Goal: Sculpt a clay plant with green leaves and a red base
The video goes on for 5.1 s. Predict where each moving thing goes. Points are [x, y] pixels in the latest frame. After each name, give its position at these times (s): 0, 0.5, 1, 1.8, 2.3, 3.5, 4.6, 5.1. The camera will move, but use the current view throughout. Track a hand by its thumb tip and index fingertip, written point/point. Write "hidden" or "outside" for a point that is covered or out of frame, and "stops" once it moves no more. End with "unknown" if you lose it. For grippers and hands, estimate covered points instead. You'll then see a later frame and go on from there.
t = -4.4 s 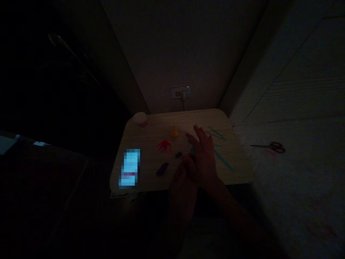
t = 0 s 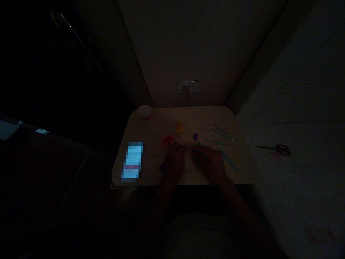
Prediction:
elongated purple clay lump: [162, 166] [162, 166] [162, 166] [162, 166] [162, 166] [171, 159] hidden [169, 158]
left hand: [182, 152]/[189, 148] [190, 155]/[186, 148] [191, 156]/[187, 149] [180, 155]/[183, 147] [163, 164]/[160, 157] [168, 163]/[171, 153] [185, 164]/[184, 152] [176, 171]/[194, 164]
right hand: [195, 153]/[189, 151] [193, 154]/[193, 151] [191, 154]/[194, 152] [202, 149]/[200, 147] [203, 151]/[200, 149] [209, 148]/[208, 144] [162, 188]/[162, 152] [190, 180]/[185, 136]

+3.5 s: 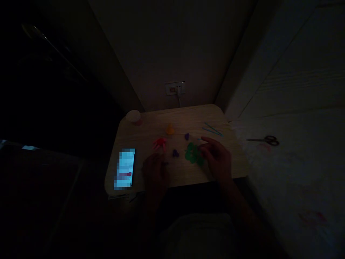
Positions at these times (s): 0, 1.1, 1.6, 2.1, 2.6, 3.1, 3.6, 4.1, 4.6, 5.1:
left hand: [162, 167]/[165, 156] [176, 167]/[176, 154] [168, 175]/[187, 165] [167, 166]/[184, 157] [180, 168]/[179, 154] [169, 157]/[181, 153] [166, 160]/[175, 156] [172, 156]/[172, 152] [178, 157]/[178, 151] [183, 162]/[178, 153]
right hand: [200, 148]/[198, 143] [154, 194]/[151, 157] [180, 182]/[173, 138] [159, 186]/[160, 146] [160, 192]/[163, 154] [184, 169]/[178, 166] [182, 169]/[179, 165] [188, 157]/[184, 156] [188, 156]/[186, 154] [186, 157]/[183, 156]

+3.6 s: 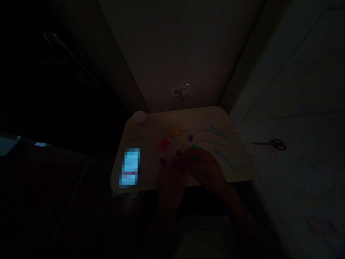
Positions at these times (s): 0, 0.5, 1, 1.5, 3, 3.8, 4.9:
elongated purple clay lump: [163, 162] hidden hidden hidden hidden [178, 170] [162, 164]
small purple clay ball cluster: [178, 153] [178, 153] [181, 154] [185, 157] [178, 161] stops
left hand: [170, 159]/[179, 156] [176, 156]/[176, 152] [182, 158]/[182, 151] [187, 163]/[182, 153] [166, 164]/[169, 161] [181, 170]/[181, 169] [189, 166]/[192, 162]
right hand: [186, 170]/[183, 165] [192, 158]/[188, 156] [192, 157]/[190, 155] [190, 158]/[187, 157] [193, 158]/[189, 161] [195, 157]/[192, 158] [189, 168]/[183, 149]

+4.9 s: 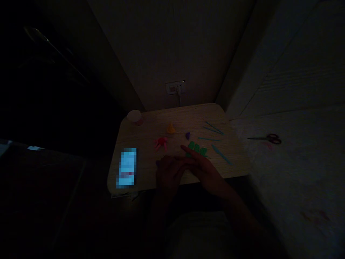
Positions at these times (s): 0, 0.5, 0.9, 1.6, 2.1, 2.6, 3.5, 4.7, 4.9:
left hand: [186, 164]/[189, 160] [173, 157]/[177, 151] [170, 156]/[177, 166] [184, 163]/[179, 168] [178, 160]/[175, 154] [177, 157]/[179, 160] [183, 162]/[178, 164] [177, 159]/[176, 155] [183, 164]/[175, 161]
right hand: [186, 166]/[179, 147] [194, 154]/[192, 141] [194, 153]/[192, 143] [194, 152]/[192, 145] [196, 151]/[192, 147] [196, 152]/[191, 149] stops

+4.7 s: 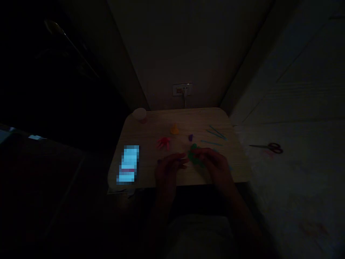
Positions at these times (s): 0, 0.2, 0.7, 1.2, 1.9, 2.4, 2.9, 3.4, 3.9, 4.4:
left hand: [181, 159]/[178, 156] [186, 165]/[178, 162] [185, 163]/[183, 162] [179, 160]/[181, 162] [170, 165]/[186, 153] unknown
right hand: [199, 155]/[194, 153] [199, 155]/[194, 154] [198, 155]/[194, 153] [198, 155]/[194, 154] [163, 182]/[165, 146] [182, 165]/[184, 134] [171, 173]/[176, 137] [171, 170]/[177, 137] [192, 167]/[186, 159] [186, 170]/[182, 166]

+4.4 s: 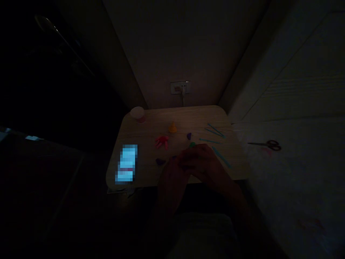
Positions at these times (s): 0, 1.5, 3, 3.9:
elongated purple clay lump: [160, 162] hidden hidden [181, 165]
right hand: [185, 169]/[180, 165] [189, 159]/[186, 158] [193, 157]/[190, 158] [178, 167]/[176, 163]

